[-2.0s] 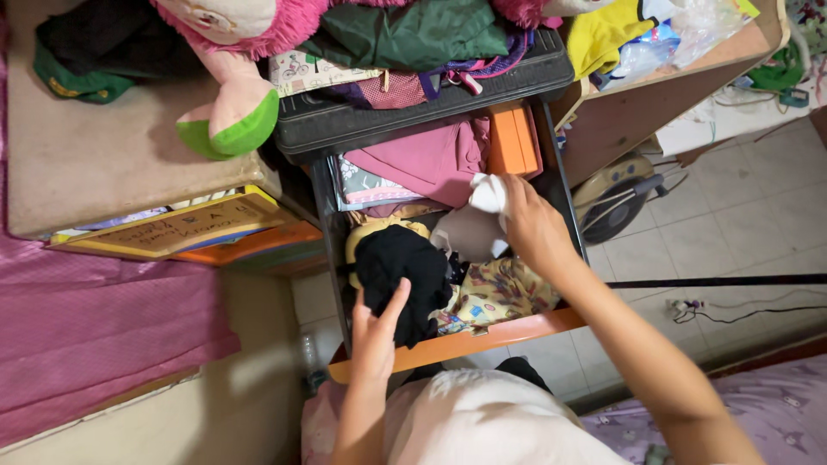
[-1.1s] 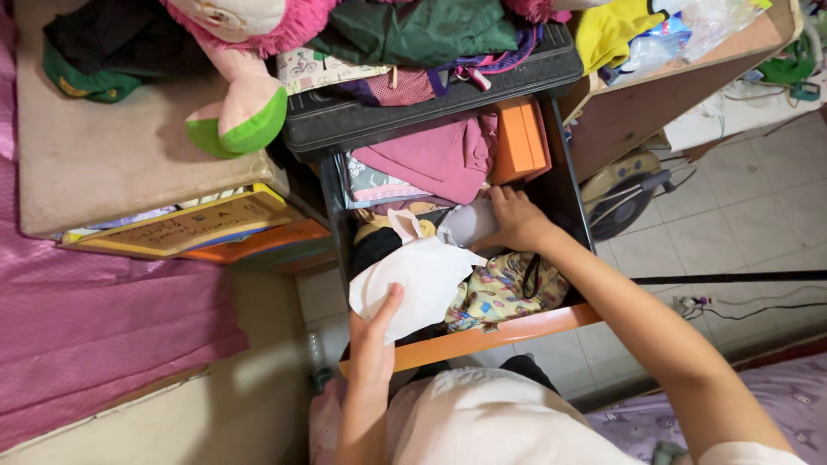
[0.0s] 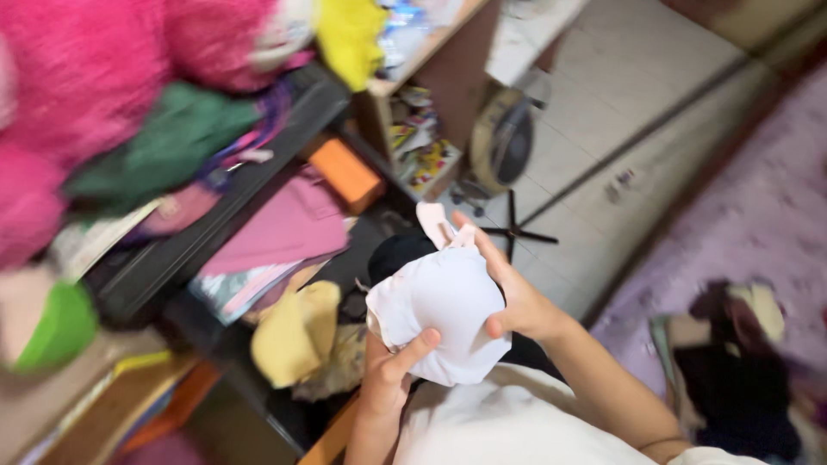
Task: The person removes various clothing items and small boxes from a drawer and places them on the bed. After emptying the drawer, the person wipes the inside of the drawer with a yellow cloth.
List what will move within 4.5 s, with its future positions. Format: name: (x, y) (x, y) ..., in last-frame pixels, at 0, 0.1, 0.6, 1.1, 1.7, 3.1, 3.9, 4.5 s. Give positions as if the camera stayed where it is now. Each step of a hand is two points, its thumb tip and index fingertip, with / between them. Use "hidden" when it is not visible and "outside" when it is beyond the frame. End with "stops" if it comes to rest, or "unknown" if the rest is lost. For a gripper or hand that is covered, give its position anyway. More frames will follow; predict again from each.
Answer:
black bra: (398, 254) (468, 248) (668, 296) (755, 328) (811, 348) hidden hidden hidden
white bra: (392, 305) (449, 300) (636, 313) (758, 364) (784, 344) hidden hidden hidden
light grey bra: (450, 314) (515, 315) (707, 352) (812, 401) (820, 365) outside hidden hidden
yellow cartoon-print underwear: (336, 362) (336, 362) (336, 362) (336, 362) (336, 362) (336, 362) (434, 352) (449, 378)
left hand: (433, 335)/(421, 284) (491, 336)/(483, 282) (672, 352)/(648, 320) (781, 397)/(746, 361) (788, 371)/(789, 340) (606, 332)/(608, 323) (418, 414)/(419, 397) (422, 404)/(410, 386)
right hand: (490, 333)/(451, 223) (551, 338)/(500, 241) (692, 366)/(674, 325) (788, 411)/(789, 403) (789, 373)/(793, 378) (621, 324)/(609, 307) (428, 348)/(403, 301) (458, 348)/(421, 333)

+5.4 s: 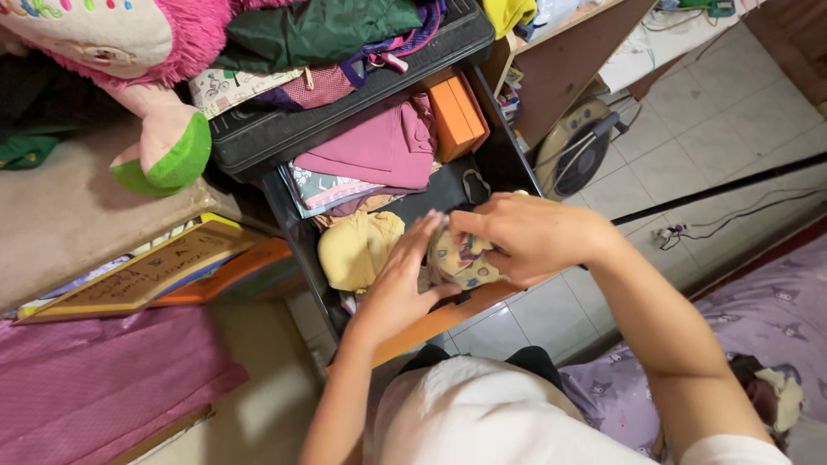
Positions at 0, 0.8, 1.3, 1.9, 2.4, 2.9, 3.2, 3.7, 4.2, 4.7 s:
yellow cartoon-print underwear: (463, 258) (429, 253) (401, 270) (400, 219) (315, 232) (317, 235) (327, 236) hidden hidden hidden
white floral underwear: (529, 215) (529, 215) (500, 253) (399, 253) (315, 286) (316, 289) (329, 287) hidden hidden hidden
white lettered underwear with blue waistband: (376, 268) (376, 268) (376, 268) (376, 268) (376, 268) (433, 291) (478, 236) (356, 285) (319, 321) (365, 299)
yellow bra: (358, 249) (358, 249) (358, 249) (358, 249) (358, 249) (358, 249) (358, 249) (358, 249) (407, 242) (443, 215)
left hand: (456, 289)/(435, 218) (372, 262)/(409, 255) (383, 272)/(379, 255) (323, 310)/(363, 270) (313, 289)/(287, 261) (314, 289)/(295, 263) (330, 286)/(307, 260) (304, 326)/(337, 271) (318, 331)/(295, 293) (371, 313)/(349, 277)
right hand: (490, 259)/(461, 239) (459, 283)/(426, 236) (516, 250)/(522, 233) (412, 309)/(397, 253) (447, 251)/(441, 240) (422, 281)/(439, 263) (502, 249)/(504, 217) (383, 290)/(391, 260) (395, 238)/(417, 168) (440, 211)/(445, 209)

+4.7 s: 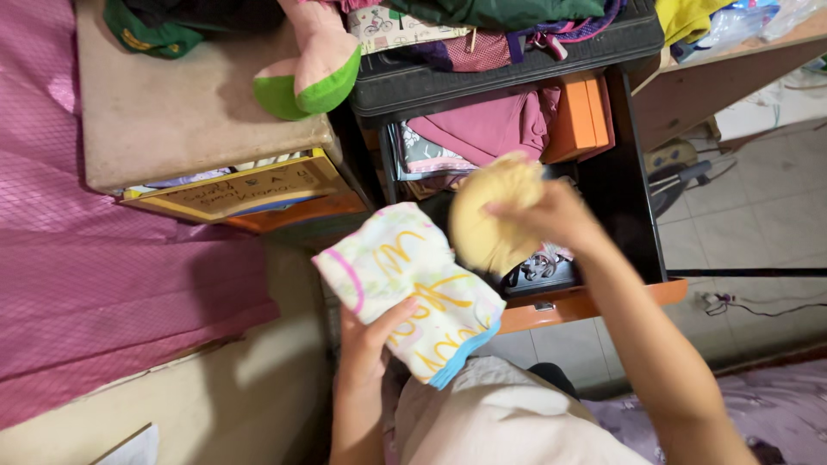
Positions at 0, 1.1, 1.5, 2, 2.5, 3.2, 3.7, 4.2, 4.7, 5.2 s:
white lettered underwear with blue waistband: (411, 292) outside outside outside outside outside stops
yellow bra: (496, 216) outside outside outside outside outside stops
pink plaid cloth with tangled straps: (557, 240) (557, 240) (557, 240) (557, 240) (557, 240) (557, 240) (557, 240) (557, 240) (494, 289) (489, 287)
navy dotted scrunchie: (487, 253) (487, 253) (487, 253) (487, 253) (487, 253) (487, 253) (487, 253) (487, 253) (443, 296) (445, 295)
left hand: (414, 306)/(395, 266) (752, 436)/(741, 380) outside outside outside outside (741, 458)/(750, 441) (476, 331)/(481, 306) (452, 313)/(436, 264) (442, 315)/(432, 278)
right hand: (494, 211)/(497, 209) outside/(783, 417) outside outside outside outside (758, 442)/(778, 415) (574, 319)/(564, 303) (500, 291)/(507, 276) (484, 295)/(493, 283)

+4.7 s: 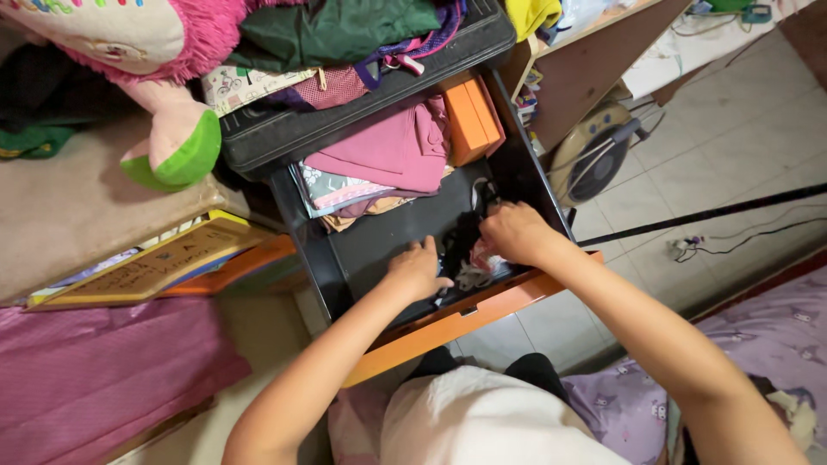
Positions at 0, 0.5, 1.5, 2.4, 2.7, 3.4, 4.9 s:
pink plaid cloth with tangled straps: (483, 254) (478, 252) outside outside outside outside outside
navy dotted scrunchie: (437, 269) (438, 265) (714, 335) outside outside outside outside
left hand: (448, 282)/(426, 240) (438, 284)/(423, 251) (724, 319)/(729, 333) outside outside outside (819, 420)/(813, 415)
right hand: (489, 254)/(494, 239) (474, 259)/(481, 247) outside outside outside outside outside

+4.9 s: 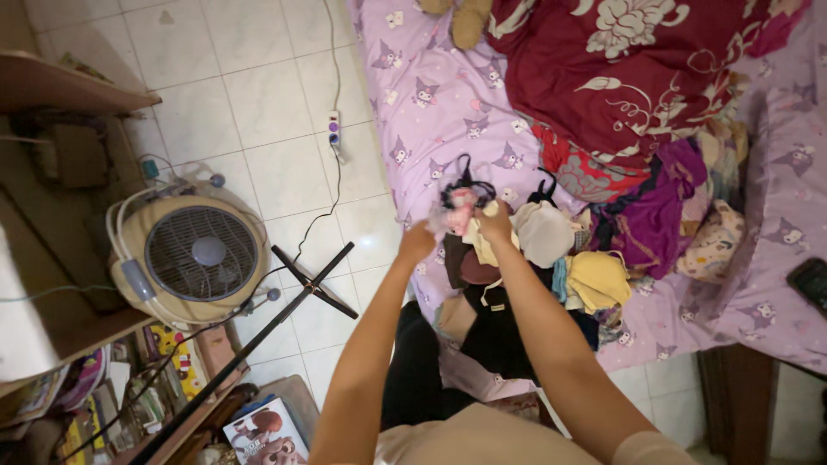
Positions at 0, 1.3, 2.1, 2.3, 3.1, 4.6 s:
pink plaid cloth with tangled straps: (461, 207) (468, 290) stops
left hand: (438, 227)/(436, 221) outside outside outside outside outside
right hand: (469, 199)/(496, 185) outside outside outside outside outside

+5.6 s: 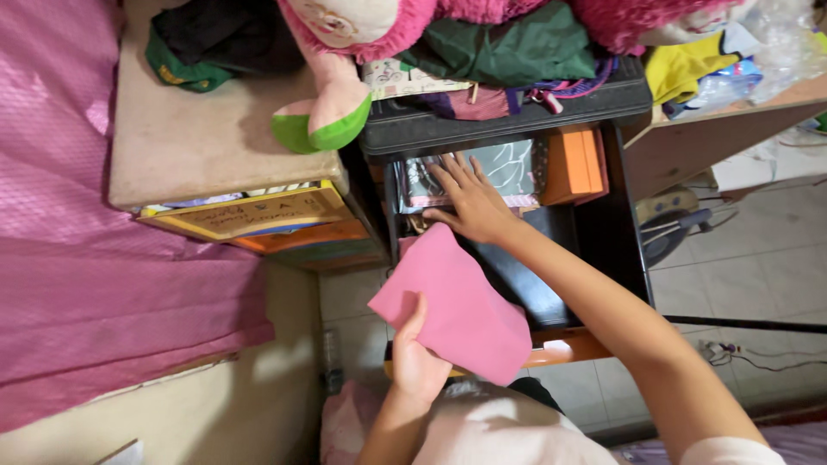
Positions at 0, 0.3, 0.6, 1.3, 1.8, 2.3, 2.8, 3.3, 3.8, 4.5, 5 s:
folded pink cloth: (455, 305) (452, 303) (452, 300) (462, 270) (573, 196) (798, 367) outside outside outside outside hidden
folded grey-green leaf-print cloth: (476, 176) (478, 170) (481, 170) (556, 283) (559, 283) (755, 422) outside outside outside outside hidden
left hand: (419, 297)/(440, 278) (417, 294)/(438, 276) (419, 290)/(436, 270) (468, 319)/(507, 261) (513, 299)/(542, 270) (698, 404)/(715, 351) outside outside outside outside/(799, 460) (474, 340)/(484, 320)
right hand: (429, 212)/(434, 163) (450, 169)/(449, 155) (478, 164)/(474, 175) (513, 334)/(517, 268) (650, 313)/(662, 272) outside outside outside outside (797, 464)/(800, 452) (503, 304)/(499, 286)

